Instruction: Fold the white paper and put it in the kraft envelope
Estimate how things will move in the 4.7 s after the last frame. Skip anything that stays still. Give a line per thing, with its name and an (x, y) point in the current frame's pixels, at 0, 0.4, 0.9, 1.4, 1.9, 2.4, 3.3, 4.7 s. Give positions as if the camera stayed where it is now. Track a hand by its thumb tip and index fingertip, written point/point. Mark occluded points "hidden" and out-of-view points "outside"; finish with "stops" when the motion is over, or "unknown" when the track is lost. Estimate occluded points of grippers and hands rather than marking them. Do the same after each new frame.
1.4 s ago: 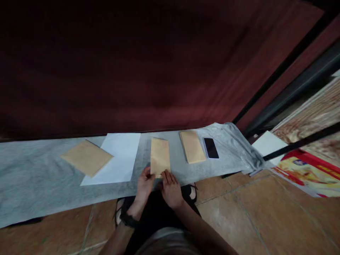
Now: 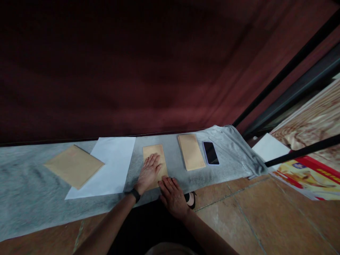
left hand: (160, 166)/(160, 157) (164, 155)/(164, 147) (165, 175)/(167, 163) (164, 203)/(166, 187) (164, 201)/(169, 184) (163, 205)/(165, 188) (154, 166)/(150, 156) (163, 205)/(163, 186)
right hand: (161, 197)/(159, 183) (160, 197)/(159, 181) (166, 192)/(160, 185) (159, 180)/(155, 173) (155, 159)/(157, 150) (163, 188)/(160, 176) (167, 197)/(164, 184) (156, 170)/(155, 160)

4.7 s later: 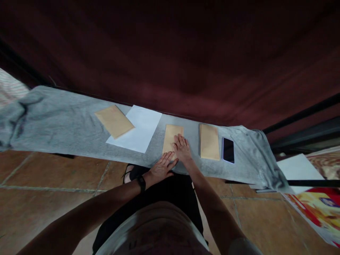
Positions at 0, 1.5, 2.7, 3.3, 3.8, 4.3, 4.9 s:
kraft envelope: (173, 142) (174, 142) (214, 142) (212, 142) stops
white paper sheet: (137, 129) (137, 129) (137, 129) (137, 129) (136, 128) (141, 130) (172, 143)
left hand: (173, 174)/(177, 160) (169, 154)/(167, 152) (179, 164)/(176, 164) (168, 160)/(168, 160) (149, 150)/(144, 143) (153, 148)/(156, 147) (182, 169)/(186, 164)
right hand: (174, 145)/(175, 137) (185, 157)/(184, 158) (219, 152)/(217, 158) unknown

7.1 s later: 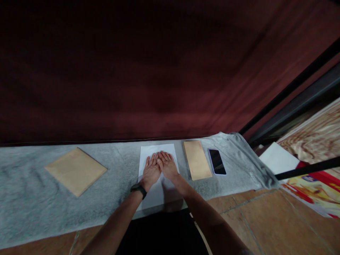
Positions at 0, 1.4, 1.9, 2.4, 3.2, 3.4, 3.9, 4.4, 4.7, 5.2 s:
white paper sheet: (159, 174) (159, 173) (159, 175) (158, 178) (158, 187) (158, 175) stops
left hand: (160, 166)/(162, 157) (156, 189)/(157, 175) (146, 209)/(147, 193) (140, 208)/(148, 202) (133, 202)/(139, 194) (137, 187)/(137, 187) (138, 186)/(137, 178) (160, 179)/(161, 167) (155, 177)/(154, 166) (148, 176)/(144, 165)
right hand: (159, 160)/(158, 154) (164, 187)/(166, 174) (175, 198)/(179, 182) (179, 206)/(177, 189) (184, 195)/(177, 192) (179, 184)/(177, 184) (180, 181)/(179, 173) (156, 175)/(156, 165) (159, 175)/(162, 164) (168, 174)/(172, 163)

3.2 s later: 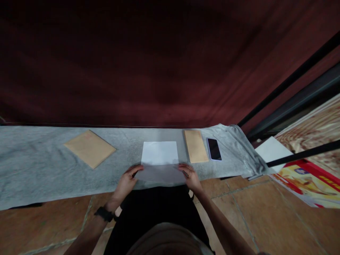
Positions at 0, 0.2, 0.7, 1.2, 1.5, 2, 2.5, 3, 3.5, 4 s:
white paper sheet: (160, 163) (161, 155) (160, 156) stops
left hand: (139, 175)/(144, 170) (142, 164)/(142, 164) (143, 164)/(141, 158) (161, 160)/(163, 150) (157, 158)/(157, 149) (151, 156)/(148, 147) (159, 156)/(159, 148) (145, 158)/(142, 149) (128, 167)/(125, 158) (139, 160)/(136, 152)
right hand: (182, 173)/(176, 170) (178, 164)/(176, 165) (179, 163)/(178, 156) (158, 155)/(158, 148) (161, 157)/(164, 148) (169, 156)/(173, 148) (161, 154)/(164, 146) (168, 156)/(173, 148) stops

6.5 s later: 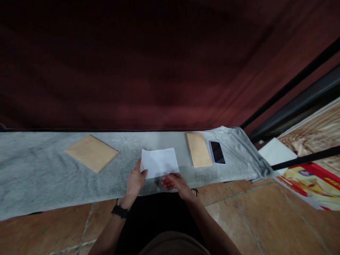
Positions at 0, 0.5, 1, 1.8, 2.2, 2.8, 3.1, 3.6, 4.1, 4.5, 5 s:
left hand: (145, 170)/(141, 159) (157, 165)/(155, 155) (146, 165)/(141, 156) (155, 164)/(156, 154) (148, 161)/(144, 152) (162, 174)/(161, 163) (158, 176)/(160, 164) (157, 179)/(155, 166) (152, 183)/(148, 168) (157, 175)/(156, 163) (156, 164)/(155, 154)
right hand: (168, 173)/(163, 178) (159, 163)/(159, 154) (168, 162)/(172, 152) (156, 160)/(157, 153) (163, 158)/(166, 149) (166, 159)/(170, 150) (160, 163)/(163, 154) (164, 169)/(166, 159) (170, 170)/(173, 159) (162, 176)/(162, 165) (163, 166)/(164, 157)

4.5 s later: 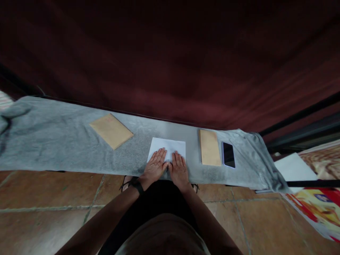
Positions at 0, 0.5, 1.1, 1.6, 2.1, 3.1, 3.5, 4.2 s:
white paper sheet: (167, 152) (168, 151) (169, 151) (171, 154) (175, 157) (176, 150) stops
left hand: (167, 162)/(166, 152) (167, 152)/(167, 143) (161, 161)/(161, 150) (157, 161)/(163, 151) (162, 171)/(171, 167) (165, 153)/(165, 153) (164, 153)/(164, 149) (170, 155)/(171, 147)
right hand: (171, 164)/(173, 154) (173, 156)/(175, 147) (179, 145)/(180, 139) (182, 149)/(182, 151) (190, 168)/(188, 167) (187, 155)/(186, 157) (187, 155)/(186, 154) (180, 155)/(179, 148)

